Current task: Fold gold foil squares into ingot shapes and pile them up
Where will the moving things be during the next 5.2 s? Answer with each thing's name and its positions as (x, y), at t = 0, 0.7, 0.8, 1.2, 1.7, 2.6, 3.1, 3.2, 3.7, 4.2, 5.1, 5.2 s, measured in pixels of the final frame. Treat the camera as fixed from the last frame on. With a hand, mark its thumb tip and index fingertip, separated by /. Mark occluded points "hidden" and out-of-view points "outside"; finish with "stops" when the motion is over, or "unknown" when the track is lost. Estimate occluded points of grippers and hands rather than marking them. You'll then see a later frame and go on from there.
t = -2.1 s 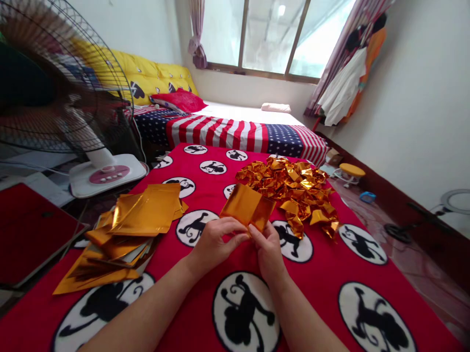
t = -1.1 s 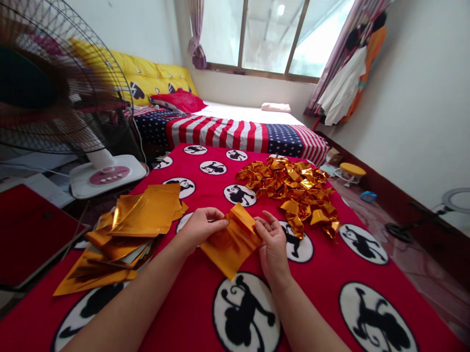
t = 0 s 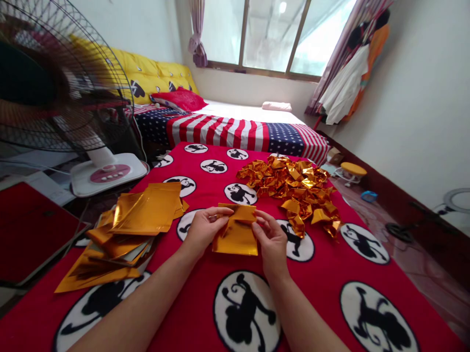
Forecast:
left hand: (234, 218)/(233, 213) (237, 232)/(240, 218) (236, 231)/(239, 217) (237, 228)/(237, 218) (236, 223)/(238, 220) (233, 223)/(235, 222) (235, 225)/(233, 213) (235, 225)/(234, 213) (233, 221)/(231, 212) (233, 220)/(231, 217) stops
right hand: (253, 223)/(256, 213) (245, 229)/(246, 220) (245, 229)/(246, 219) (245, 229)/(246, 220) (248, 225)/(247, 222) (248, 227)/(250, 227) (250, 225)/(255, 218) (250, 226)/(254, 219) (252, 225)/(255, 218) (253, 225)/(254, 222) (247, 228)/(252, 225) (247, 228)/(253, 220)

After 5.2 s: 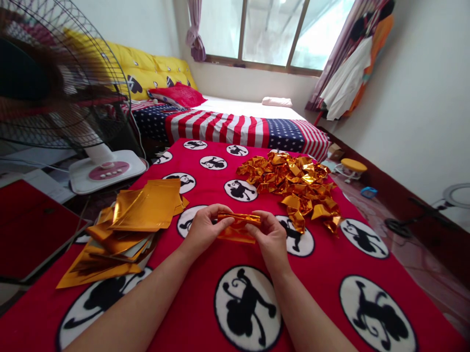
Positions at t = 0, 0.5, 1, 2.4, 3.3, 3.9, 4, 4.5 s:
left hand: (235, 218)/(232, 214) (235, 223)/(234, 219) (236, 221)/(235, 221) (236, 220)/(236, 219) (231, 214)/(228, 215) (231, 215)/(228, 217) (231, 215)/(228, 217) (232, 216)/(222, 212)
right hand: (248, 224)/(253, 216) (247, 225)/(249, 224) (249, 225)/(256, 221) (259, 220)/(261, 221) (261, 219)/(263, 221) (261, 219)/(262, 223) (262, 219)/(262, 223) (258, 219)/(259, 225)

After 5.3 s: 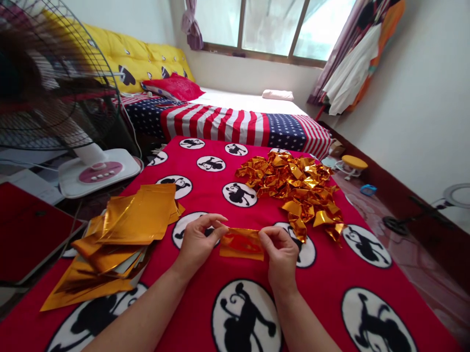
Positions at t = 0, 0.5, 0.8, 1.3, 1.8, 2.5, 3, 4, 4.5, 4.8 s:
gold foil square: (242, 243) (237, 247) (235, 249) (235, 249) (234, 249) (236, 251) (233, 250) (234, 249) (232, 249) (239, 245)
left hand: (227, 227)/(226, 222) (224, 229)/(222, 228) (222, 233)/(229, 235) (225, 236)/(234, 235) (225, 234)/(230, 235) (230, 244)/(237, 240) (229, 247)/(237, 239) (227, 247)/(235, 239) (210, 246)/(221, 240) (239, 258)/(249, 240)
right hand: (261, 233)/(262, 236) (253, 230)/(254, 237) (253, 233)/(252, 239) (253, 234)/(253, 235) (250, 234)/(245, 236) (249, 243)/(242, 242) (244, 254)/(240, 233) (240, 249)/(237, 234) (242, 249)/(238, 234) (240, 250)/(238, 239)

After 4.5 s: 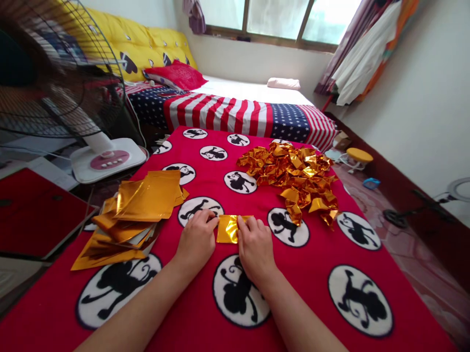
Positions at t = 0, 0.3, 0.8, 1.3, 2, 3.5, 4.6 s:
gold foil square: (232, 229) (238, 225) (238, 228) (237, 220) (229, 229) (239, 244) (234, 251)
left hand: (212, 225)/(222, 221) (237, 235)/(247, 220) (239, 235)/(243, 222) (233, 236)/(240, 219) (218, 223)/(222, 215) (236, 232)/(236, 235) (227, 222)/(229, 229)
right hand: (241, 229)/(238, 217) (239, 230)/(238, 221) (249, 229)/(244, 218) (238, 233)/(233, 216) (244, 237)/(238, 219) (248, 234)/(250, 239) (242, 238)/(239, 239)

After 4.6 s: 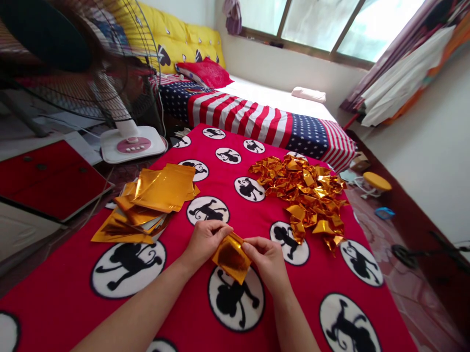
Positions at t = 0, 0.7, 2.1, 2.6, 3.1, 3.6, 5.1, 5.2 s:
gold foil square: (234, 256) (230, 249) (234, 222) (236, 245) (243, 226) (236, 238) (237, 227) (238, 228)
left hand: (231, 227)/(232, 234) (234, 241)/(229, 224) (230, 228)/(234, 233) (232, 232)/(236, 231) (229, 224)/(231, 209) (228, 230)/(230, 223) (225, 223)/(239, 226) (224, 225)/(239, 226)
right hand: (243, 245)/(240, 245) (238, 245)/(242, 235) (240, 251)/(235, 245) (249, 239)/(256, 223) (254, 238)/(258, 229) (257, 238)/(263, 225) (249, 249)/(245, 230) (249, 249)/(246, 230)

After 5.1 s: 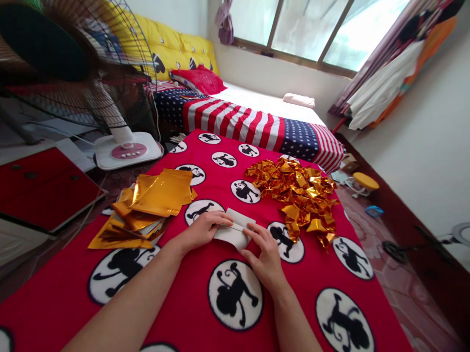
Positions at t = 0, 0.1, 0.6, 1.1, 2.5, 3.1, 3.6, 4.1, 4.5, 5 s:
left hand: (223, 225)/(236, 227) (222, 226)/(236, 227) (227, 250)/(240, 231) (233, 228)/(237, 230) (225, 230)/(223, 237) stops
right hand: (247, 249)/(243, 231) (247, 249)/(243, 231) (251, 240)/(243, 236) (251, 235)/(247, 236) (256, 238)/(256, 243) stops

